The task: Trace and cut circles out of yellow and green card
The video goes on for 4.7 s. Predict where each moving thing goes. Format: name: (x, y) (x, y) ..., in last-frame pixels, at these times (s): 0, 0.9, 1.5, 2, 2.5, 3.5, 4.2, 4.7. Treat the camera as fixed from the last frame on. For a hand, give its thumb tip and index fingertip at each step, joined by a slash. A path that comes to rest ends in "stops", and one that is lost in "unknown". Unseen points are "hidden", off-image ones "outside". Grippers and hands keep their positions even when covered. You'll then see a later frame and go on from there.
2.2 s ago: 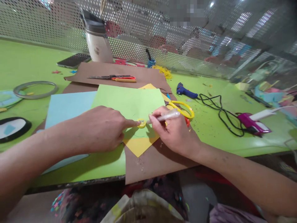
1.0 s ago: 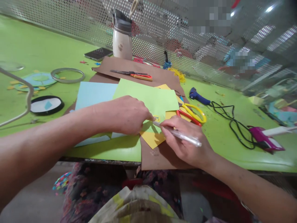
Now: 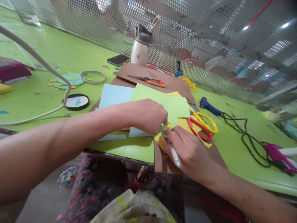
white pen: (171, 146) (175, 145) (215, 127) (185, 129) (185, 128) (205, 134) (174, 141) (169, 146)
left hand: (156, 125)/(164, 127) (155, 125)/(164, 127) (153, 121)/(167, 125) (155, 119)/(167, 126) (156, 117)/(167, 126) (156, 115)/(168, 126) (154, 117)/(164, 127) (156, 119)/(165, 127)
right hand: (167, 140)/(164, 140) (168, 136)/(164, 135) (199, 124)/(192, 119) (181, 129)/(172, 123) (181, 127)/(173, 124) (186, 130)/(182, 133) (166, 132)/(166, 137) (163, 138)/(160, 139)

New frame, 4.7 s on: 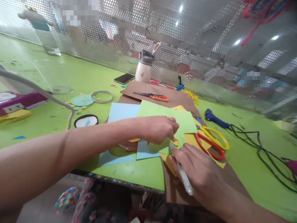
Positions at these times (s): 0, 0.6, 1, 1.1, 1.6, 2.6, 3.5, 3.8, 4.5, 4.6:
white pen: (181, 168) (181, 170) (185, 172) (188, 174) (202, 153) (207, 154) (207, 144) (207, 139) (213, 135) (212, 135)
right hand: (173, 158)/(170, 160) (172, 158)/(172, 165) (179, 163)/(175, 166) (182, 164)/(174, 164) (187, 146)/(185, 149) (190, 148)/(190, 152) (194, 139)/(193, 147) (196, 136)/(195, 144) (202, 130)/(200, 137) (202, 129)/(199, 137)

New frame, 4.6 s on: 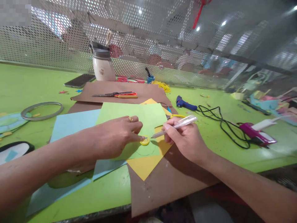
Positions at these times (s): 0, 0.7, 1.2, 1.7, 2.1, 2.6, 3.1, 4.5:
white pen: (174, 128) (162, 136) (162, 134) (156, 133) (172, 114) (151, 116) (130, 116) (103, 114)
small yellow round cap: (144, 141) (145, 143) (143, 142) (144, 140) (156, 118) (139, 123) (121, 123) (63, 139)
left hand: (131, 136)/(146, 142) (132, 145)/(139, 146) (142, 158)/(144, 151) (123, 138)/(130, 132) (112, 128)/(119, 121) (128, 117)/(128, 116) (76, 74)/(75, 66) (23, 71)/(6, 48)
right hand: (164, 124)/(164, 133) (157, 139)/(148, 137) (155, 135)/(147, 135) (147, 143)/(142, 134) (158, 118)/(160, 112) (138, 129)/(135, 118) (122, 129)/(117, 120) (93, 123)/(83, 116)

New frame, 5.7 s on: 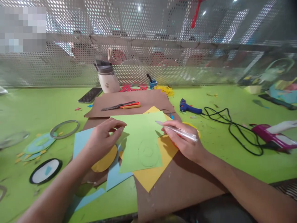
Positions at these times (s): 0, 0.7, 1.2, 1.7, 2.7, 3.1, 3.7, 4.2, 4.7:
white pen: (176, 130) (180, 128) (174, 130) (183, 130) (168, 143) (167, 140) (164, 141) (163, 143) (162, 145)
small yellow round cap: hidden hidden hidden hidden hidden (91, 160) (89, 154) (72, 149) hidden
left hand: (124, 128)/(126, 127) (126, 128)/(127, 125) (114, 119)/(110, 119) (113, 120)/(113, 118) (104, 140)/(106, 130) (93, 164)/(101, 148) (85, 160)/(97, 143) (67, 156)/(80, 141) unknown
right hand: (167, 130)/(162, 126) (170, 127)/(165, 120) (166, 130)/(162, 122) (171, 126)/(169, 126) (159, 146)/(154, 136) (160, 140)/(157, 132) (158, 141)/(154, 133) (158, 143)/(154, 135) (157, 145)/(152, 137)

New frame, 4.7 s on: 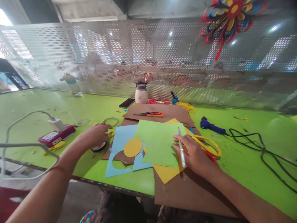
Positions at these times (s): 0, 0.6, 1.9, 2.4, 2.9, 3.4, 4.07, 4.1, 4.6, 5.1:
white pen: (181, 148) (182, 144) (177, 136) (181, 134) (180, 135) (175, 146) (175, 150) stops
green card sheet: (160, 141) (161, 141) (158, 138) (158, 127) (148, 123) (147, 120) (154, 128) (155, 128) (163, 121) (158, 124)
right hand: (177, 146)/(173, 139) (178, 144)/(174, 136) (174, 135)/(170, 129) (176, 133)/(173, 126) (175, 133)/(172, 127) (177, 140)/(168, 132) (171, 134)/(171, 138) (171, 134)/(171, 138) (176, 126)/(172, 129) (171, 127)/(168, 133)

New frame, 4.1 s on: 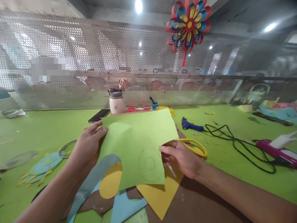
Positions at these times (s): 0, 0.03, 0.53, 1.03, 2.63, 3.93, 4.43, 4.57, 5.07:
green card sheet: (138, 144) (139, 144) (147, 133) (142, 137) (109, 130) (119, 130) (119, 129) (118, 129) (120, 131)
large scissors with red and yellow handles: (191, 148) (191, 148) (191, 148) (191, 148) hidden (166, 155) stops
left hand: (109, 130)/(105, 120) (109, 130)/(106, 121) (95, 118)/(120, 128) unknown
right hand: (159, 149)/(160, 154) (159, 149)/(160, 154) (163, 139)/(159, 142) (158, 141)/(155, 148) unknown

